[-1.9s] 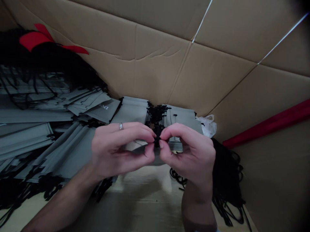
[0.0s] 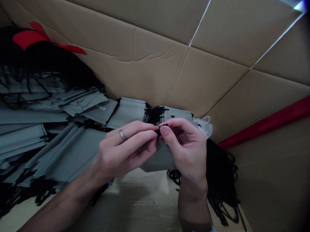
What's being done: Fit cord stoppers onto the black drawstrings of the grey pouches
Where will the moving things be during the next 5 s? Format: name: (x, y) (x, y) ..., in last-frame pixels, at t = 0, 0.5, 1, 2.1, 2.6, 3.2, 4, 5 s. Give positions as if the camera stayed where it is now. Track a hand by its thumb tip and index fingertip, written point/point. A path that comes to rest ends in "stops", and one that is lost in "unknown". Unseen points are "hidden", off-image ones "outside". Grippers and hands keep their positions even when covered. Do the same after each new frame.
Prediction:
grey pouch with black drawstring: (158, 160) (156, 155) (155, 154) (159, 157) (158, 159) (156, 163) (155, 173) (145, 172)
left hand: (153, 139)/(159, 139) (156, 135)/(157, 133) (156, 135)/(158, 137) (154, 139)/(159, 139) (153, 140)/(159, 142) (151, 140)/(154, 142) (152, 141)/(155, 140) (153, 140)/(160, 146)
right hand: (160, 128)/(161, 128) (157, 130)/(156, 130) (155, 132)/(154, 133) (162, 131)/(163, 124) (164, 138)/(161, 139) (161, 139)/(159, 140) (165, 136)/(162, 139) (156, 148)/(160, 132)

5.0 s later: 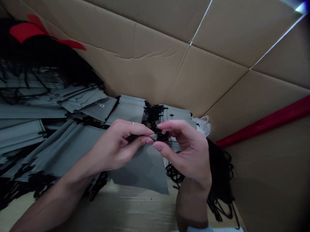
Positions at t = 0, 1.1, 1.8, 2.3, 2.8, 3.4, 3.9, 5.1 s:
grey pouch with black drawstring: (142, 168) (153, 159) (153, 161) (155, 159) (156, 160) (155, 161) (156, 164) (152, 160)
left hand: (151, 138)/(158, 143) (151, 141)/(158, 140) (146, 149)/(161, 148) (148, 144)/(156, 139) (152, 144)/(153, 143) (152, 141)/(155, 138) (153, 142)/(154, 142) (154, 138)/(159, 144)
right hand: (154, 145)/(159, 129) (158, 141)/(163, 136) (162, 138)/(162, 136) (162, 139)/(161, 137) (161, 140)/(160, 140) (163, 140)/(161, 139) (162, 139)/(160, 141) (159, 135)/(161, 132)

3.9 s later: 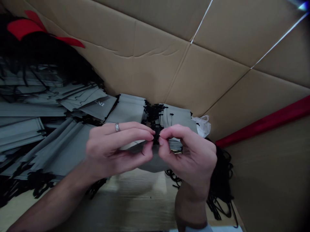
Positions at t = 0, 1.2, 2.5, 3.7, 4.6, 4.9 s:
grey pouch with black drawstring: (155, 162) (151, 159) (148, 187) (143, 162) (156, 155) (145, 166)
left hand: (153, 141)/(154, 141) (154, 137)/(159, 143) (156, 151)/(146, 162) (153, 135)/(154, 137) (155, 140)/(154, 138) (160, 137)/(155, 132)
right hand: (162, 138)/(159, 140) (159, 134)/(160, 131) (164, 136)/(164, 135) (163, 132)/(165, 131) (158, 133)/(158, 134) (160, 134)/(164, 126)

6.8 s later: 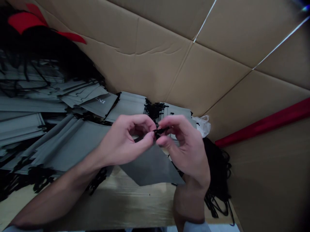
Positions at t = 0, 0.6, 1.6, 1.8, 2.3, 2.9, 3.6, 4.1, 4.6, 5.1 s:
grey pouch with black drawstring: (150, 165) (143, 168) (155, 145) (148, 159) (157, 145) (149, 169) (155, 154) (150, 112) (151, 158) (148, 150)
left hand: (156, 136)/(157, 139) (151, 135)/(150, 142) (152, 135)/(147, 148) (150, 133)/(147, 146) (152, 134)/(150, 145) (149, 132)/(143, 148) (150, 137)/(141, 142) (141, 103)/(137, 112) (161, 132)/(162, 124) (158, 130)/(156, 127)
right hand: (157, 136)/(158, 130) (158, 131)/(152, 137) (160, 129)/(157, 133) (153, 138)/(156, 126) (161, 127)/(155, 130) (163, 127)/(161, 119) (173, 127)/(171, 132) (154, 132)/(146, 128) (157, 131)/(158, 136) (162, 131)/(163, 124)

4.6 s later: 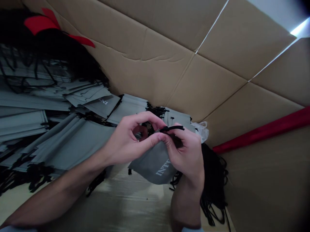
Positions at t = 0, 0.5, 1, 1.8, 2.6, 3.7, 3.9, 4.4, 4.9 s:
grey pouch with black drawstring: (154, 160) (152, 152) (149, 156) (150, 164) (156, 153) (159, 165) (153, 174) (159, 152) (157, 166)
left hand: (165, 135)/(166, 128) (162, 133)/(160, 130) (162, 136)/(162, 134) (154, 142)/(156, 145) (156, 140)/(157, 142) (155, 138)/(157, 138) (158, 140)/(160, 138) (159, 141)/(159, 143) (163, 141)/(164, 134)
right hand: (160, 134)/(161, 139) (165, 134)/(168, 128) (167, 135)/(165, 134) (162, 141)/(159, 140) (164, 136)/(159, 136) (165, 138)/(163, 139) (167, 137)/(165, 138) (166, 137)/(163, 140) (171, 136)/(171, 138)

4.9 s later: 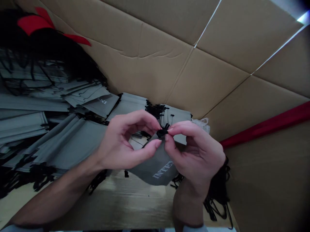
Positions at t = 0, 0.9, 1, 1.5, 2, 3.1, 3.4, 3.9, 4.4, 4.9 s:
grey pouch with black drawstring: (155, 164) (154, 151) (153, 153) (149, 159) (152, 151) (153, 154) (152, 152) (145, 163) (151, 151) (148, 158)
left hand: (161, 139)/(161, 132) (155, 134)/(161, 138) (154, 134)/(161, 140) (144, 138)/(160, 149) (154, 136)/(157, 142) (156, 135)/(160, 132) (155, 135)/(159, 135) (154, 137)/(157, 139) (157, 134)/(160, 137) (157, 142)/(164, 150)
right hand: (169, 133)/(168, 136) (161, 139)/(171, 121) (158, 140)/(167, 122) (165, 139)/(168, 140) (166, 139)/(168, 133) (167, 135)/(165, 133) (166, 136)/(163, 134) (165, 139)/(162, 137) (163, 137)/(171, 120) (167, 147)/(172, 142)

